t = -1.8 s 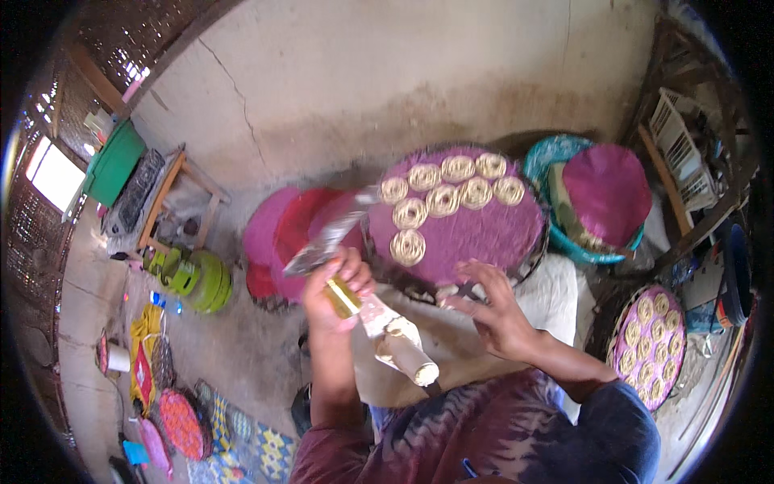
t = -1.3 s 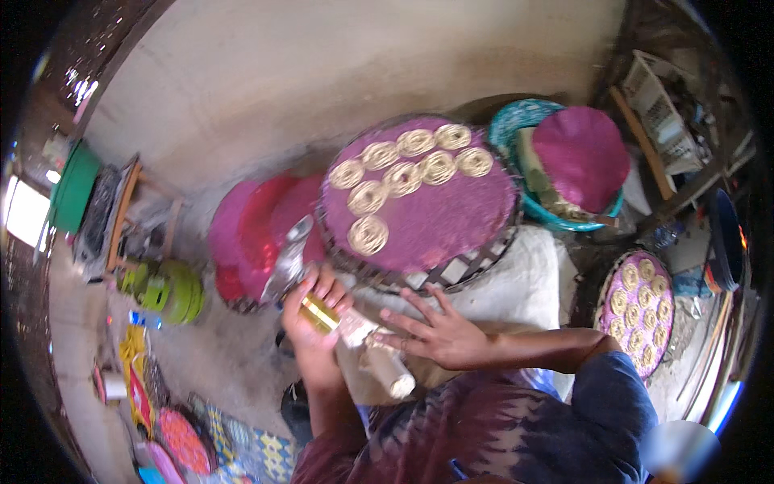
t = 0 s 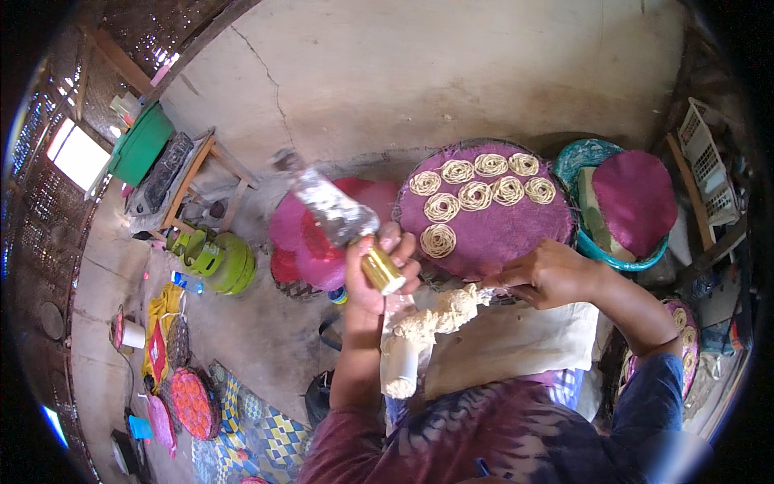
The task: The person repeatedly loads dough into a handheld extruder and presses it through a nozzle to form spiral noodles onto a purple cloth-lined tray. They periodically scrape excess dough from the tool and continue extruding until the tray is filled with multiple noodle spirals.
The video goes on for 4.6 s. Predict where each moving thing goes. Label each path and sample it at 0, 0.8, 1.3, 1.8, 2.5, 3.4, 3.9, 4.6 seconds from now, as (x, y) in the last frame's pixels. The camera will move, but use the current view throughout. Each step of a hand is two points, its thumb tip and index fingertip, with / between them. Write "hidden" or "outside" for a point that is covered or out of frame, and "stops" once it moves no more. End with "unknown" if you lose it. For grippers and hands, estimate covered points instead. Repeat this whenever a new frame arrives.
dark-handled extruder body with brass barrel: (353, 232) (248, 326) (264, 267) (342, 235) (346, 256) (336, 267) (334, 275) (324, 271)
pale wooden extruder plunger: (402, 345) (338, 265) (331, 275) (316, 298) (298, 326) (302, 336) (303, 342) hidden
long dough spatula: (460, 305) (412, 288) (437, 253) (360, 210) (397, 269) (350, 226) (371, 266) (387, 244)
left hand: (363, 238)/(383, 249) (231, 307)/(236, 291) (293, 238)/(276, 237) (373, 215)/(350, 196) (372, 252)/(359, 223) (358, 259)/(336, 243) (357, 266)/(338, 247) (362, 265)/(352, 250)
right hand: (518, 295)/(483, 283) (442, 306)/(430, 293) (477, 288)/(461, 276) (423, 257)/(406, 228) (496, 258)/(465, 225) (472, 234)/(458, 212) (457, 251)/(441, 235) (473, 242)/(452, 221)

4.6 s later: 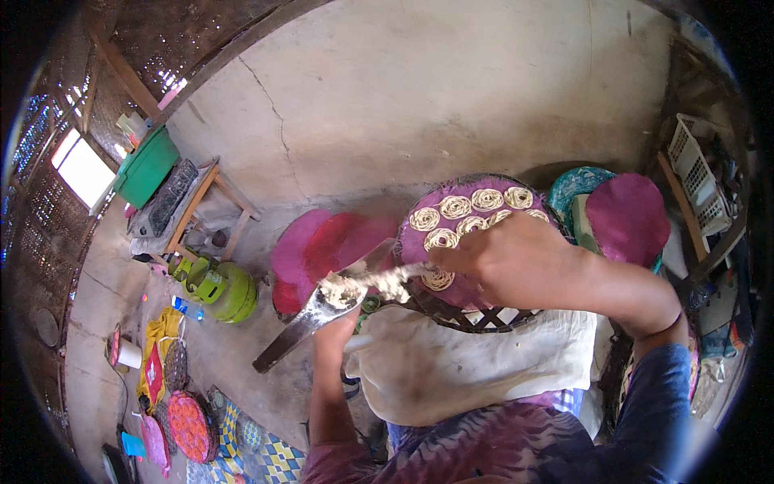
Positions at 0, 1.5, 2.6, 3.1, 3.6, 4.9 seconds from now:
dark-handled extruder body with brass barrel: (329, 302) (257, 339) (242, 369) (371, 283) (465, 353) (455, 252)
pale wooden extruder plunger: hidden (336, 344) (337, 365) (493, 344) (497, 316) (471, 224)
long dough spatula: (393, 278) (600, 261) (604, 269) stops
left hand: (365, 297)/(355, 283) (281, 333)/(271, 323) (244, 360)/(242, 333) (393, 288)/(388, 271) (488, 366)/(499, 332) (363, 198)/(386, 187)
right hand: (470, 275)/(451, 256) (614, 268)/(615, 260) (626, 266)/(628, 252) (527, 311)/(474, 344) (514, 362)/(513, 283) (521, 232)/(524, 267)

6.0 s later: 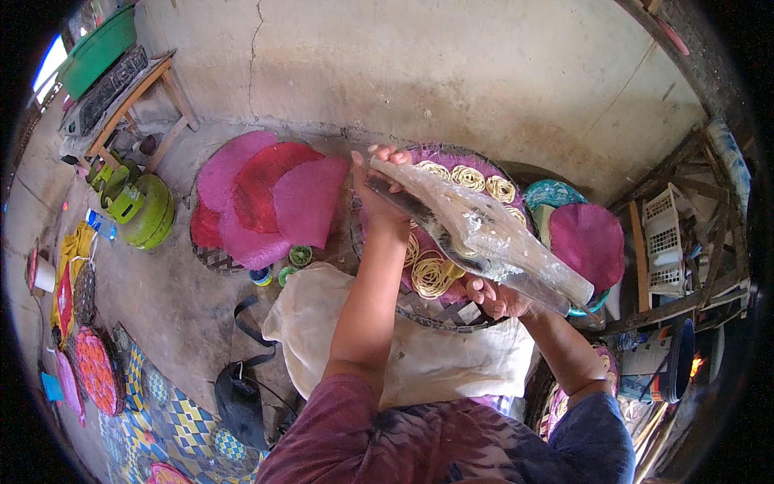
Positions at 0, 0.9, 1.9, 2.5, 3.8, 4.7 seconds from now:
dark-handled extruder body with brass barrel: (466, 254) (279, 330) (272, 329) (397, 274) (486, 219) (472, 203)
pale wooden extruder plunger: (481, 226) (356, 380) (359, 380) (457, 250) (506, 203) (500, 189)
left hand: (344, 153)/(367, 152) (201, 245)/(296, 364) (191, 256)/(289, 367) (249, 113)/(343, 126) (400, 120)/(417, 129) (369, 94)/(399, 109)
right hand: (506, 243)/(461, 263) (451, 259)/(447, 250) (459, 262)/(456, 252) (516, 303)/(462, 319) (558, 210)/(528, 244) (571, 198)/(524, 237)

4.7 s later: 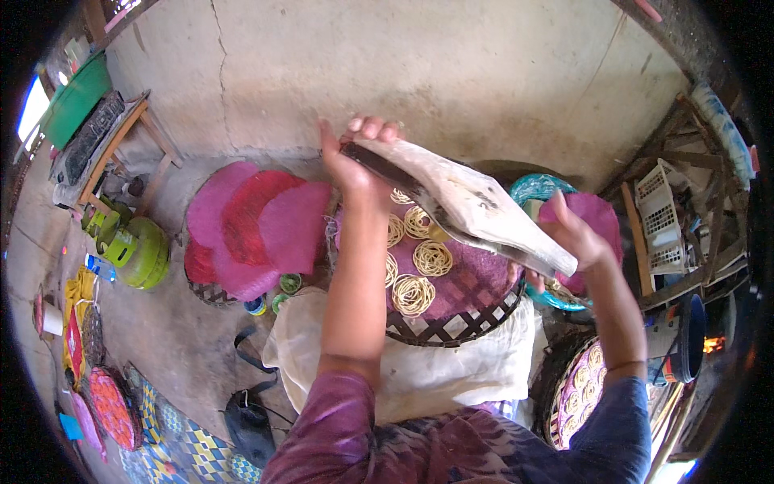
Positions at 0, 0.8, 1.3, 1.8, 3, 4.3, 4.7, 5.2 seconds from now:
dark-handled extruder body with brass barrel: (438, 220) (478, 250) (490, 261) (461, 246) (502, 237) hidden hidden (404, 344)
pale wooden extruder plunger: (466, 201) (500, 232) (511, 245) (491, 227) (515, 218) (460, 308) (427, 396) (507, 349)
left hand: (323, 122)/(352, 133) (376, 151)/(403, 158) (399, 163)/(413, 178) (356, 145)/(366, 159) (406, 146)/(431, 154) (372, 291)/(441, 226) (401, 375)/(402, 342) (421, 378)/(421, 351)
right hand: (545, 198)/(500, 246) (551, 244)/(542, 287) (565, 234)/(521, 271) (487, 264)/(473, 265) (555, 227)/(552, 261) (529, 353)/(520, 272) (451, 339)/(423, 298) (494, 374)/(493, 311)

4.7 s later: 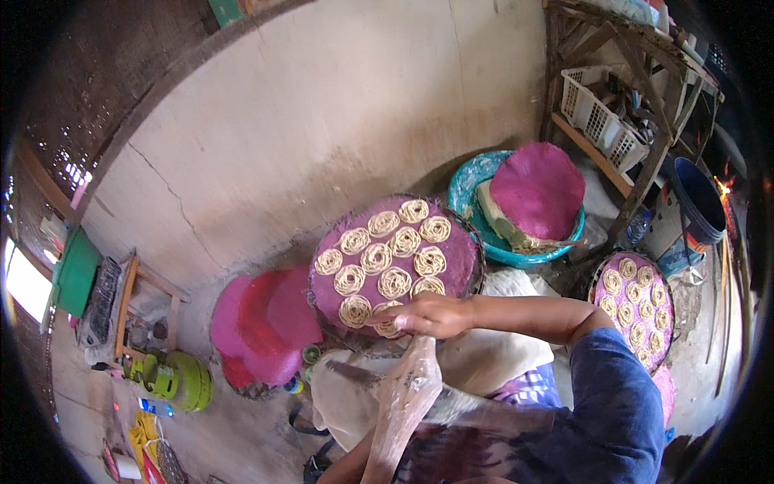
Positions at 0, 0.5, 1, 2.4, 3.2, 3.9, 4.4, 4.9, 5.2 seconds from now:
dark-handled extruder body with brass barrel: hidden (379, 356) (278, 302) (265, 369) (222, 362) (280, 331) (252, 338) (306, 330) (260, 341)
pale wooden extruder plunger: (409, 390) (360, 320) (377, 234) (366, 421) (317, 406) (217, 380) (261, 400) (254, 384) (269, 401)
long dough spatula: (541, 244) (541, 244) (541, 244) (418, 379) (433, 397) (344, 310) (318, 297) (325, 324) (322, 305)
left hand: (383, 381)/(388, 358) (406, 378)/(399, 358) (276, 306)/(278, 279) (275, 370)/(294, 372) (235, 356)/(249, 360) (280, 318)/(263, 320) (276, 320)/(258, 312) (323, 326)/(300, 323) (284, 324)/(269, 322)
right hand: (401, 336)/(371, 315) (360, 340)/(329, 299) (463, 187)/(441, 185) (471, 352)/(446, 349) (484, 357)/(459, 359) (383, 304)/(385, 311) (399, 305)/(370, 288) (370, 317)/(362, 304) (404, 305)/(368, 286)

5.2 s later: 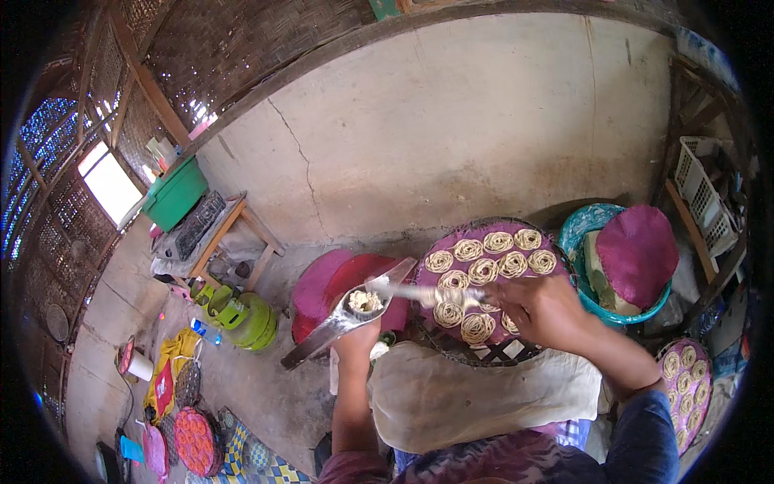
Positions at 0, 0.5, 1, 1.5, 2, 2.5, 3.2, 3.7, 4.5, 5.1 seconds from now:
dark-handled extruder body with brass barrel: (356, 309) (358, 306) (313, 314) (244, 333) (256, 351) (293, 336) (444, 356) (486, 368) (706, 300) (664, 313)
pale wooden extruder plunger: (339, 363) (330, 367) (354, 343) (354, 378) (354, 384) (402, 392) (535, 311) (527, 352) (741, 263) (700, 300)
long dough spatula: (433, 294) (425, 300) (567, 230) (633, 307) (633, 307) (633, 307) (633, 307) (633, 307) hidden hidden
round pink mesh mat: (393, 309) (393, 309) (393, 309) (393, 309) (393, 309) (393, 309) (393, 309) (393, 309) (362, 284) (297, 271)
left hand: (384, 302)/(370, 295) (373, 298)/(359, 286) (334, 314)/(311, 301) (276, 355)/(274, 340) (258, 371)/(267, 358) (300, 344)/(312, 339) (478, 372)/(477, 337) (500, 384)/(509, 358) (349, 291)/(338, 283) (289, 256)/(288, 237)
right hand: (504, 316)/(481, 290) (469, 338)/(456, 315) (596, 286)/(591, 271) (648, 320)/(617, 331) (653, 337)/(627, 325) (652, 328)/(625, 319) (529, 352)/(539, 293) (538, 391)/(522, 340) (595, 349)/(569, 360) (631, 352)/(604, 353)

